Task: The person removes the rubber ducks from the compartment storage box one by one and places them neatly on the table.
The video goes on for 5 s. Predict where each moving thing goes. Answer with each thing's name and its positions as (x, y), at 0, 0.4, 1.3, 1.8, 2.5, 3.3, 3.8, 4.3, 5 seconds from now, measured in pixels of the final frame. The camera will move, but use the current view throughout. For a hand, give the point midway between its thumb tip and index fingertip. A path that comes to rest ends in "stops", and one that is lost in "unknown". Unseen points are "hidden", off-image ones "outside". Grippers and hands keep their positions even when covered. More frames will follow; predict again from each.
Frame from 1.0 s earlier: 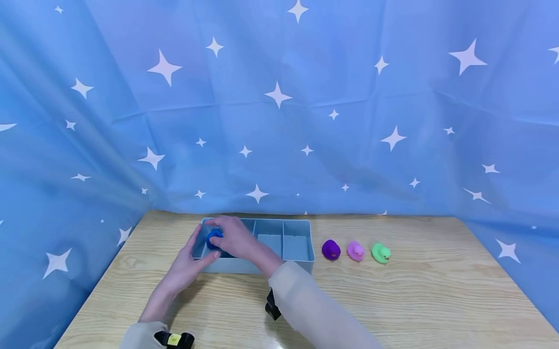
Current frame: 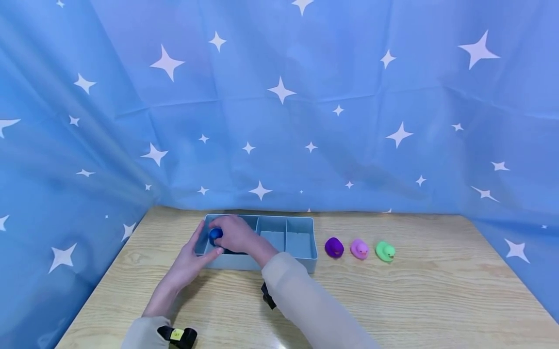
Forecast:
blue rubber duck: (216, 237) (215, 236) (211, 240) (211, 228) (231, 226) (254, 224) (275, 225) (301, 220) (318, 222)
right hand: (217, 234) (217, 236) (216, 240) (217, 228) (237, 226) (262, 225) (283, 227) (309, 221) (326, 223)

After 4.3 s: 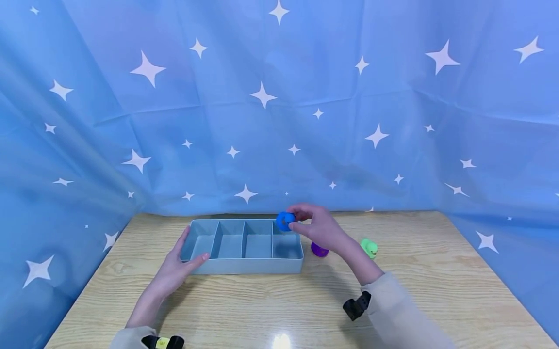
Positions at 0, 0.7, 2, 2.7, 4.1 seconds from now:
blue rubber duck: (286, 221) (303, 222) (325, 231) (335, 231) (380, 235)
right hand: (293, 221) (311, 222) (334, 231) (345, 232) (390, 235)

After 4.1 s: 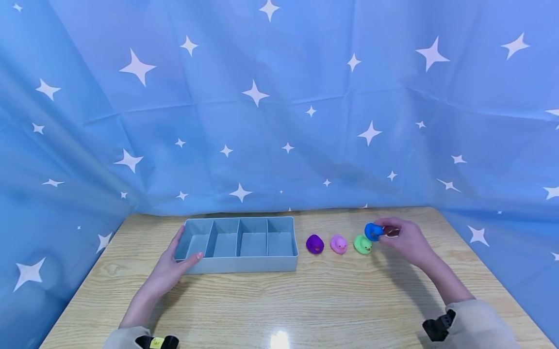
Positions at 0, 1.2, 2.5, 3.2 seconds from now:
blue rubber duck: (374, 232) (384, 242) stops
right hand: (384, 232) (394, 244) (393, 242) (404, 236)

